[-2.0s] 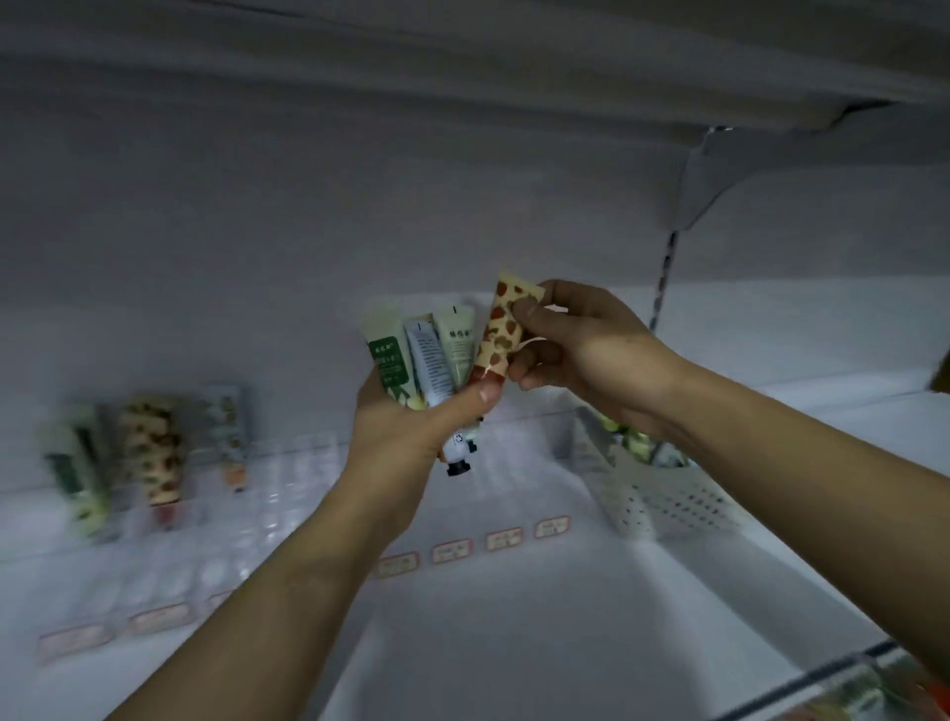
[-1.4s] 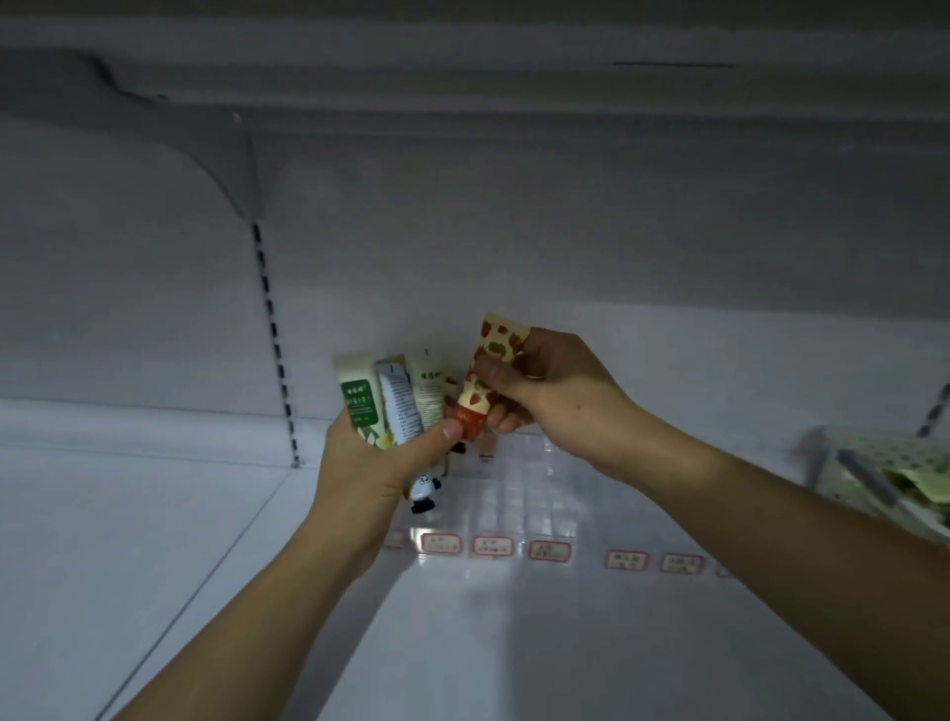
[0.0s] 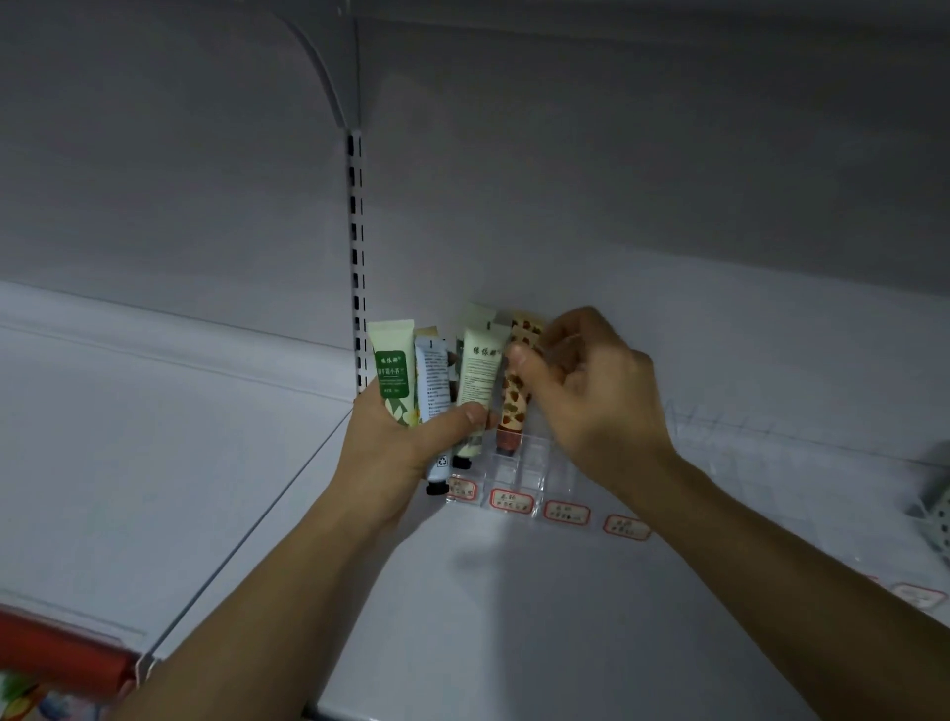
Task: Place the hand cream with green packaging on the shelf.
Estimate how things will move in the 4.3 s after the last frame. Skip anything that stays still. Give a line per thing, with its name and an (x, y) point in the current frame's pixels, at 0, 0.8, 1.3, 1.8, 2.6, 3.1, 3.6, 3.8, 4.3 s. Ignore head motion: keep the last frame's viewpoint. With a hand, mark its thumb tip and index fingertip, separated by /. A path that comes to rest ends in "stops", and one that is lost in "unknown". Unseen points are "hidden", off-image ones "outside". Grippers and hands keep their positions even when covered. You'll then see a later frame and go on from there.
strawberry-print hand cream tube: (518, 384) (511, 418) stops
pale green hand cream tube with dark green label: (477, 384) (511, 368) (467, 373) (461, 393) hidden hidden hidden hidden (473, 367)
light blue orange-print hand cream tube: (433, 394) (440, 390) (374, 383) (387, 377) (517, 408) (591, 365) (570, 386) (570, 394) (570, 394)
strawberry-print hand cream tube: (427, 333) (434, 329) hidden hidden (483, 404) (494, 404) (501, 401) (506, 405) (533, 393)
pale green hand cream tube with dark green label: (393, 373) (399, 373) (332, 375) (339, 367) (457, 398) (469, 400) (460, 396) (462, 400) (409, 375)
left hand: (482, 416)/(471, 369) (479, 409)/(466, 377) (402, 364)/(390, 368) (411, 362)/(399, 356) (518, 439)/(511, 395) (503, 431)/(501, 391) (521, 416)/(508, 391) (515, 418)/(513, 397) (454, 371)/(452, 380)
right hand: (510, 344)/(541, 347) (525, 336)/(524, 358) (463, 342)/(491, 334) (472, 365)/(478, 350) (516, 376)/(513, 379) (599, 328)/(607, 346) (554, 371)/(584, 384) (570, 348)/(610, 340) (529, 355)/(533, 355)

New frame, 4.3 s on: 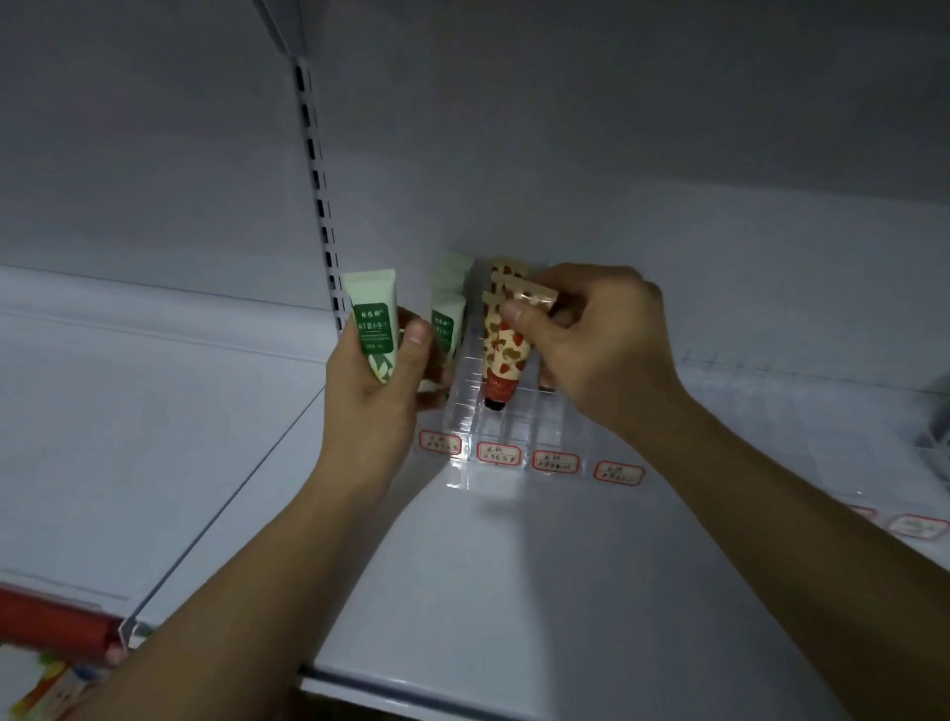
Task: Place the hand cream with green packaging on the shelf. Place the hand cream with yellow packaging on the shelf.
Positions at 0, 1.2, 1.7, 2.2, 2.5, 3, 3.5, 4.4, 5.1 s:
strawberry-print hand cream tube: (514, 340) (494, 379) (494, 379) (494, 379) (494, 379) (494, 379) hidden hidden hidden
pale green hand cream tube with dark green label: (376, 327) (447, 325) (439, 344) (434, 365) (439, 355) (439, 355) hidden hidden hidden
left hand: (423, 320)/(424, 331) (435, 348)/(451, 322) (455, 398)/(435, 365) (456, 406)/(431, 374) (435, 383)/(425, 374) (765, 492)/(770, 473) outside outside outside
right hand: (506, 300)/(510, 300) (446, 274)/(449, 266) (432, 291)/(457, 277) (425, 327)/(450, 297) (515, 293)/(542, 306) outside/(942, 327) outside outside outside

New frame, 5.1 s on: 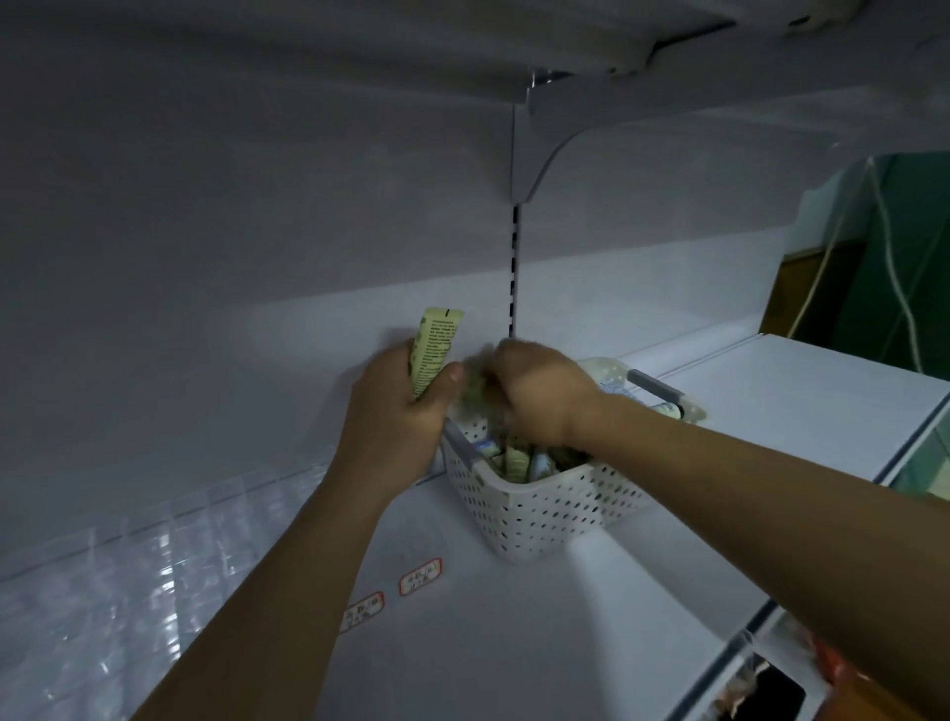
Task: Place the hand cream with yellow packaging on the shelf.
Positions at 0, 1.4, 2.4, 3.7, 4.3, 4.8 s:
green fruit-print hand cream tube: (432, 352) (395, 343) (379, 340) (388, 349) outside hidden
yellow lemon-print hand cream tube: hidden hidden (423, 369) (439, 376) (79, 468) outside
light blue orange-print hand cream tube: hidden hidden hidden (508, 336) (224, 439) outside
left hand: (461, 362)/(458, 377) (447, 345)/(454, 349) (454, 377)/(434, 358) (476, 357)/(469, 355) (141, 441)/(122, 417) outside
right hand: (494, 403)/(483, 378) (482, 352)/(490, 342) (476, 451)/(491, 418) (539, 296)/(536, 306) (231, 493)/(229, 419) outside

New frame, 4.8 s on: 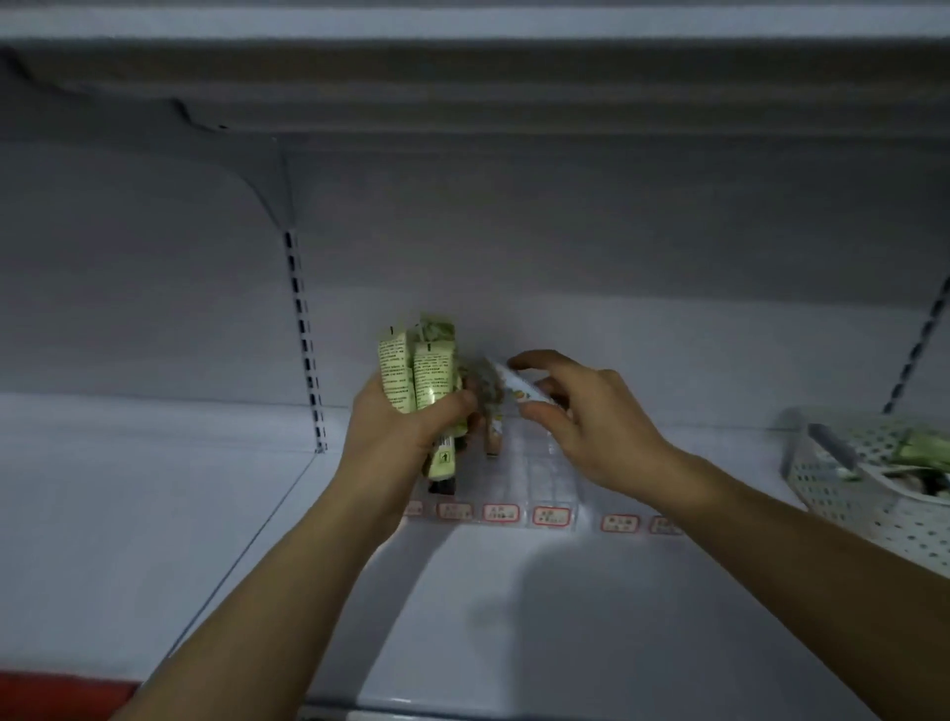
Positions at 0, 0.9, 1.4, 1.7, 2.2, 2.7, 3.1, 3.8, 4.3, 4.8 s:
green fruit-print hand cream tube: (396, 372) (387, 454) (388, 455) (389, 457) (397, 456) (407, 460) (431, 469) stops
yellow lemon-print hand cream tube: (436, 404) (422, 478) (423, 482) (423, 484) (432, 488) (438, 494) (457, 506) (461, 498) (461, 470) (454, 469)
green fruit-print hand cream tube: (439, 333) (435, 421) (431, 425) (433, 427) (451, 436) (493, 432) (550, 377) (545, 388) stops
light blue orange-print hand cream tube: (521, 387) (508, 416) (502, 416) (496, 410) (494, 428) (500, 407) stops
left hand: (475, 404)/(460, 378) (451, 475)/(447, 443) (449, 481)/(444, 447) (451, 481)/(445, 447) (463, 485)/(455, 456) (471, 489)/(462, 467) (482, 508)/(474, 472) (497, 506)/(479, 474) (504, 497)/(483, 474) (495, 505)/(480, 474)
right hand: (521, 399)/(510, 358) (497, 409)/(522, 416) (493, 405)/(515, 408) (485, 407)/(507, 403) (480, 428)/(506, 430) (501, 409)/(495, 420) (557, 357)/(557, 362) (539, 389)/(566, 379) (502, 434)/(495, 440) (498, 437)/(486, 435)

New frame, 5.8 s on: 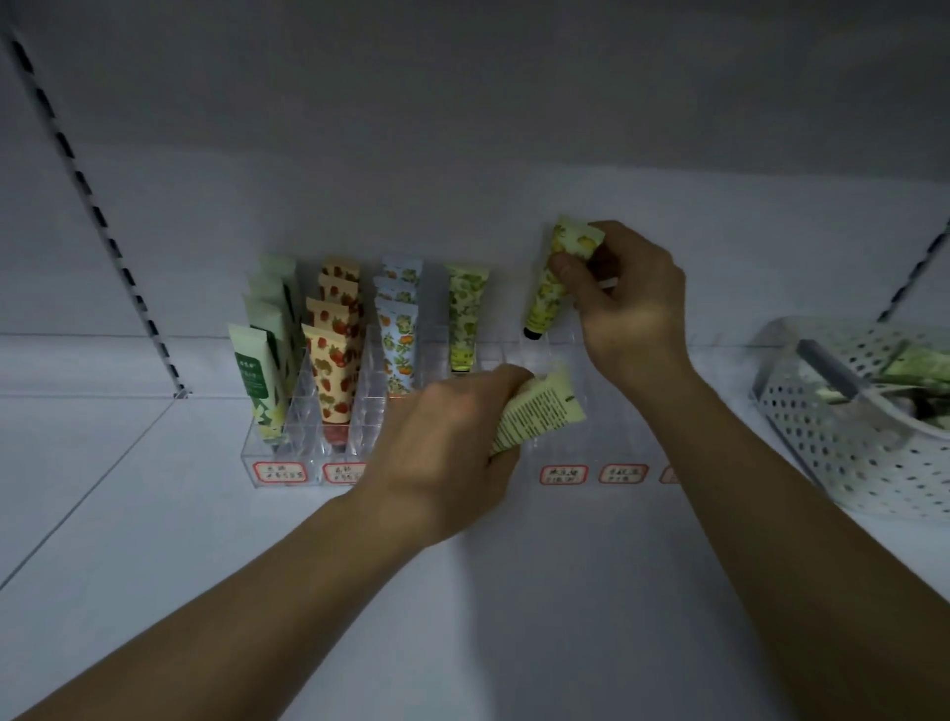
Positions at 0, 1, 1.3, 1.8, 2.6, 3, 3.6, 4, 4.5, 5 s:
green fruit-print hand cream tube: (534, 412) (483, 394) (439, 366) (422, 361) (452, 381) (449, 379) (471, 366) (487, 351) (480, 309) (466, 327)
yellow lemon-print hand cream tube: hidden (518, 356) (479, 352) (485, 334) (547, 316) (544, 337) hidden hidden hidden hidden
left hand: (515, 432)/(537, 389) (478, 431)/(511, 396) (496, 387)/(504, 368) (488, 390)/(469, 371) (486, 388)/(478, 384) (484, 392)/(471, 397) (500, 395)/(489, 353) (500, 393)/(490, 362) (494, 439)/(478, 416) (504, 457)/(482, 412)
right hand: (558, 253)/(559, 251) (535, 278)/(567, 272) (480, 316)/(475, 314) (509, 301)/(494, 296) (550, 290)/(548, 270) (536, 317)/(568, 316) (505, 313)/(493, 300) (502, 314)/(497, 313) (478, 270)/(491, 277) (454, 301)/(489, 285)

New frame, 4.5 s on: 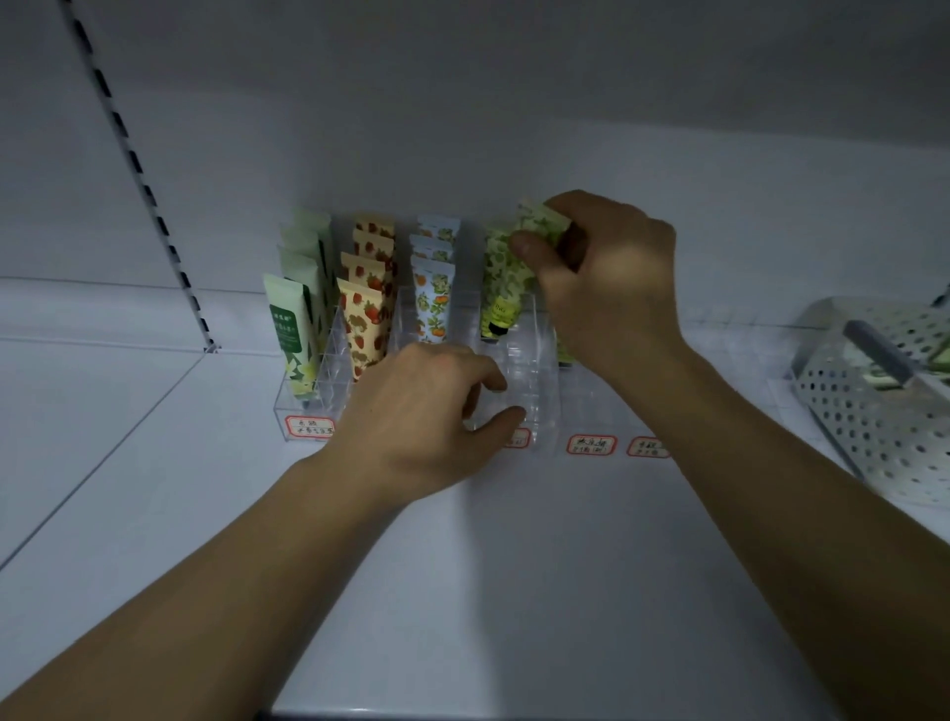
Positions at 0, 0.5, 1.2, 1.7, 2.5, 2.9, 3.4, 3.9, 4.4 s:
green fruit-print hand cream tube: (520, 271) (500, 291) (521, 304) stops
light blue hand cream tube: hidden hidden hidden hidden outside outside outside (917, 229) (933, 204)
left hand: (528, 404)/(509, 382) (536, 423)/(514, 378) (557, 430)/(530, 385) (884, 377)/(845, 346) outside outside outside outside/(921, 286) outside/(936, 263)
right hand: (520, 230)/(532, 239) (489, 264)/(526, 250) (638, 282)/(649, 263) (943, 308)/(922, 296) outside outside/(942, 402) outside outside outside/(921, 395)

